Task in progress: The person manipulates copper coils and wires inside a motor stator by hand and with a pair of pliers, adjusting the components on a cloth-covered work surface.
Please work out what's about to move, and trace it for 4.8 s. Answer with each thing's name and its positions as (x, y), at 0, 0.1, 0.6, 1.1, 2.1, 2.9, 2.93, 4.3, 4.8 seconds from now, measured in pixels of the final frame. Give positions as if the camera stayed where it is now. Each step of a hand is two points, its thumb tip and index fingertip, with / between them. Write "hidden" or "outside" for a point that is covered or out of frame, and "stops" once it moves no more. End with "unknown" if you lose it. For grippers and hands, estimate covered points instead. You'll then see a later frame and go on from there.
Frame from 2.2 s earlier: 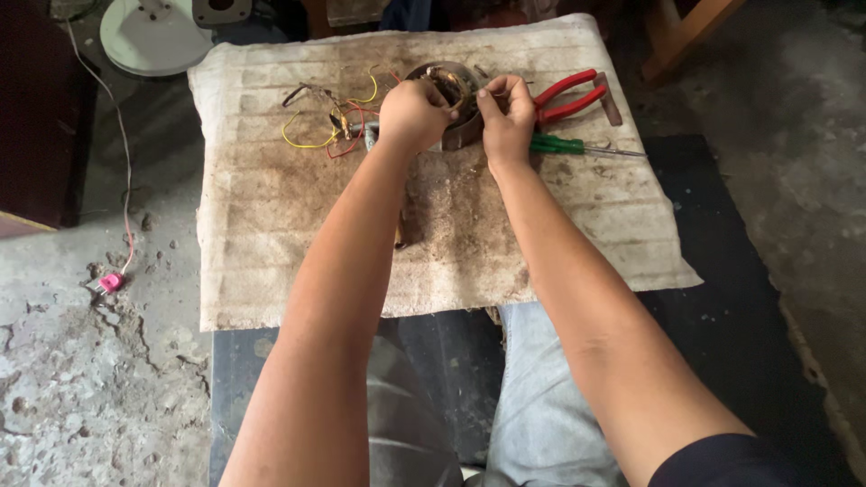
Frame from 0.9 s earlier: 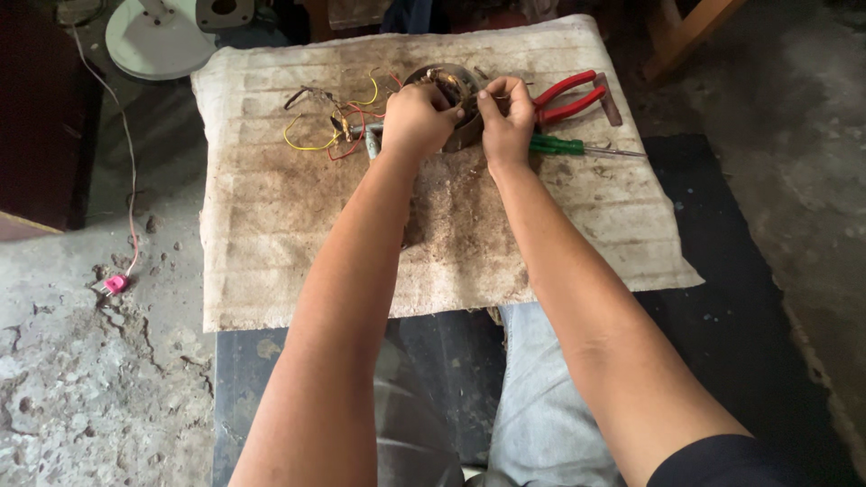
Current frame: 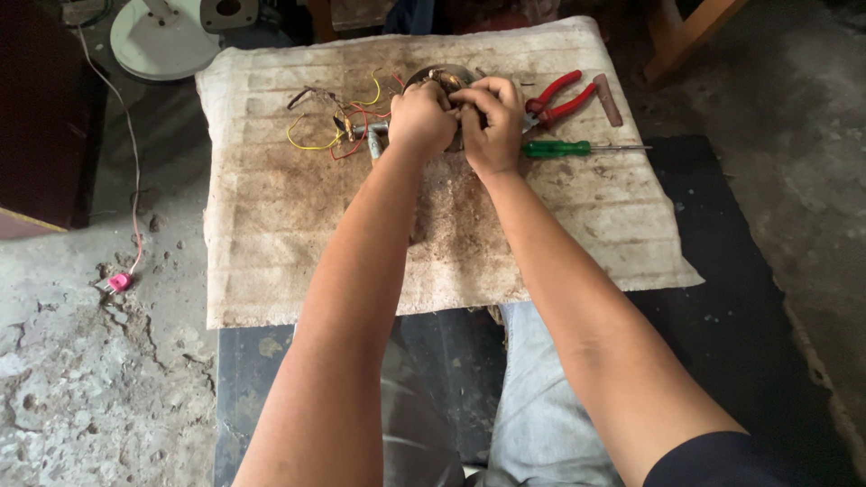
left hand: (459, 111)/(441, 107) (458, 108)/(442, 105) (456, 110)/(438, 107) (459, 110)/(446, 104) (448, 106)/(435, 104) (448, 107)/(439, 109) (448, 107)/(439, 109) (444, 130)/(437, 112) (447, 132)/(441, 110)
right hand: (470, 108)/(458, 98) (469, 109)/(458, 99) (466, 107)/(459, 97) (468, 109)/(463, 95) (465, 106)/(462, 97) (475, 96)/(470, 88) (476, 95)/(473, 87) (454, 115)/(455, 103) (453, 121)/(461, 106)

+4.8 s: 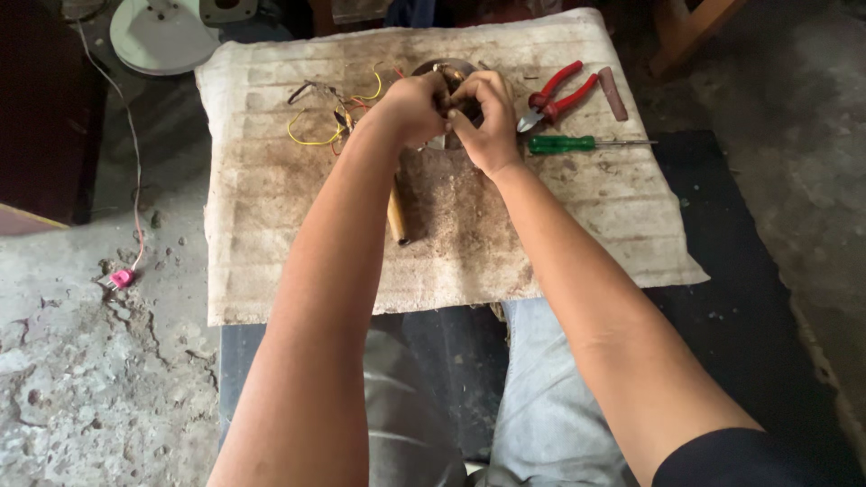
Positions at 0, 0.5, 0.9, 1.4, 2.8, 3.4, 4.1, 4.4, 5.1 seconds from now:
left hand: (446, 127)/(440, 105) (447, 131)/(428, 89) (448, 134)/(426, 102) (444, 116)/(426, 106) (405, 104)/(415, 100) (444, 117)/(445, 109) (454, 107)/(448, 103) (450, 103)/(448, 101) (458, 111)/(436, 94)
right hand: (452, 116)/(460, 101) (459, 108)/(490, 90) (467, 96)/(474, 92) (466, 100)/(467, 85) (473, 91)/(474, 89) (474, 93)/(479, 83) (470, 96)/(473, 89) (470, 95)/(474, 88) (463, 103)/(461, 87)

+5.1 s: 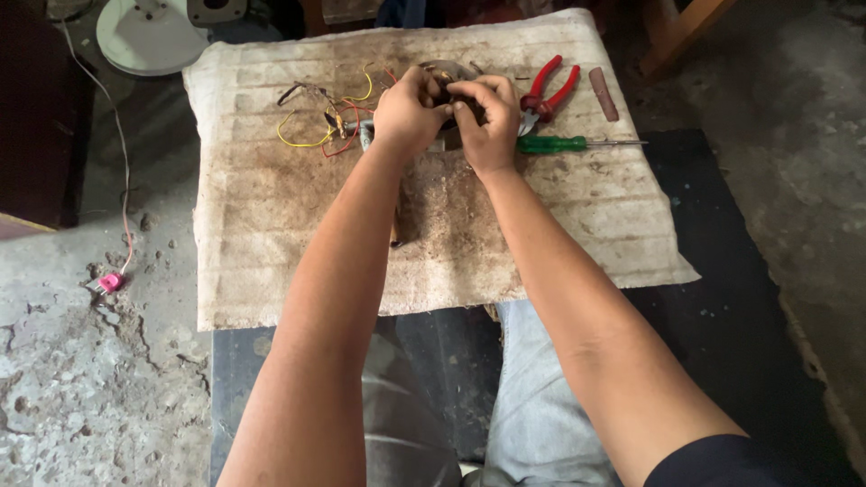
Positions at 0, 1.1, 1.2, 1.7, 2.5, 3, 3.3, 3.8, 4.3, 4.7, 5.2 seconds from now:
right hand: (457, 106)/(455, 90) (471, 91)/(469, 86) (471, 92)/(469, 87) (470, 91)/(467, 86) (471, 93)/(464, 86) (470, 95)/(462, 88) (472, 94)/(464, 87) (473, 94)/(463, 88) (473, 96)/(466, 87) (466, 97)/(457, 76) (455, 93)/(457, 96)

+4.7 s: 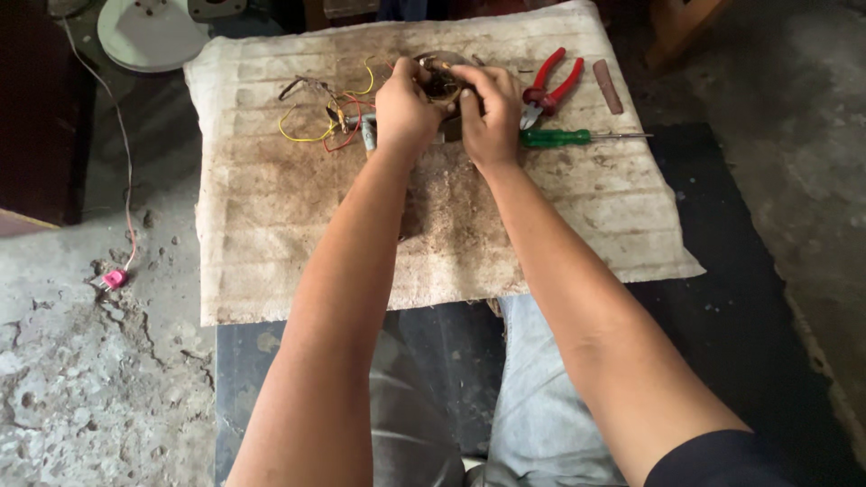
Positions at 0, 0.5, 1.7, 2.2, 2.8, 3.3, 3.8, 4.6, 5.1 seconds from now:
left hand: (450, 108)/(423, 85) (452, 106)/(429, 91) (442, 95)/(436, 97) (442, 96)/(433, 99) (436, 90)/(431, 94) (443, 91)/(434, 97) (434, 87)/(430, 90) (444, 107)/(435, 96) (440, 108)/(438, 99)
right hand: (467, 90)/(457, 69) (456, 87)/(458, 89) (459, 86)/(459, 82) (456, 83)/(457, 80) (457, 81)/(458, 77) (457, 81)/(457, 79) (449, 98)/(453, 81) (456, 112)/(455, 96) (461, 94)/(460, 92)

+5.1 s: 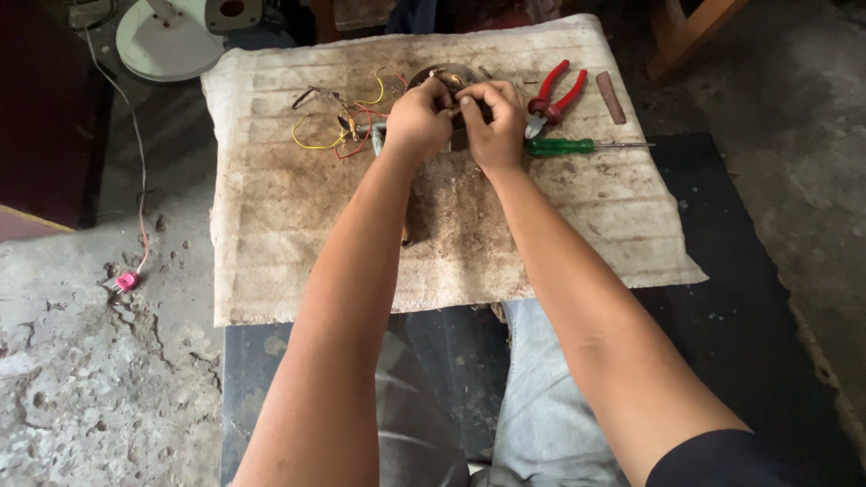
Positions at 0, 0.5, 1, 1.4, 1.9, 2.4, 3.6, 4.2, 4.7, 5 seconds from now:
left hand: (445, 114)/(442, 105) (420, 118)/(431, 109) (439, 111)/(438, 105) (444, 109)/(436, 106) (450, 103)/(437, 96) (430, 108)/(431, 100) (448, 118)/(438, 102) (446, 118)/(440, 103) (441, 120)/(441, 104) (441, 123)/(423, 113)
right hand: (466, 100)/(465, 97) (479, 88)/(479, 85) (455, 110)/(457, 102) (456, 106)/(460, 102) (458, 102)/(461, 99) (457, 101)/(461, 100) (449, 110)/(455, 99) (449, 115)/(455, 101) (446, 116)/(452, 103) (470, 112)/(499, 92)

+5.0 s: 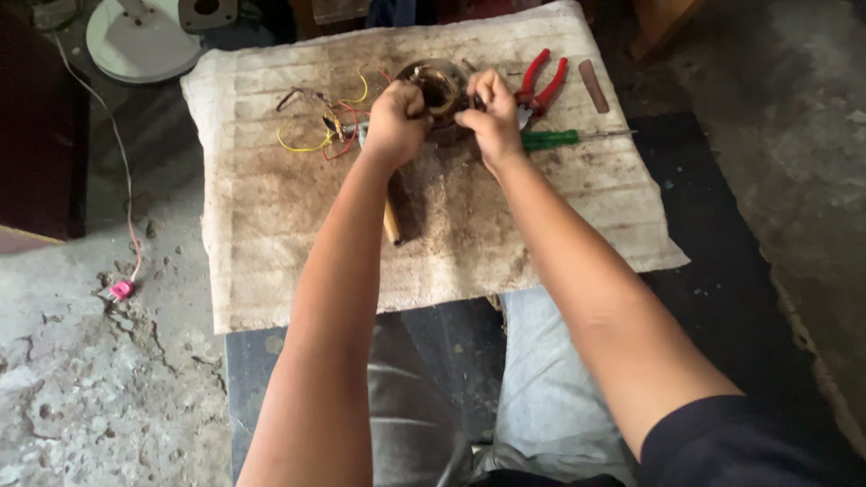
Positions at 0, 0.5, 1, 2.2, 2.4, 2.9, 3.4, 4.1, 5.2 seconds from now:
left hand: (427, 123)/(409, 114) (421, 115)/(412, 112) (421, 118)/(415, 115) (425, 128)/(421, 122) (422, 126)/(422, 121) (429, 111)/(416, 87) (416, 108)/(417, 102) (430, 108)/(418, 97) (429, 119)/(421, 101)
right hand: (455, 112)/(481, 91) (436, 106)/(437, 91) (436, 105)/(439, 95) (434, 115)/(437, 106) (432, 116)/(436, 108) (438, 100)/(437, 94) (442, 98)/(441, 94) (435, 107)/(436, 100) (432, 116)/(439, 104)

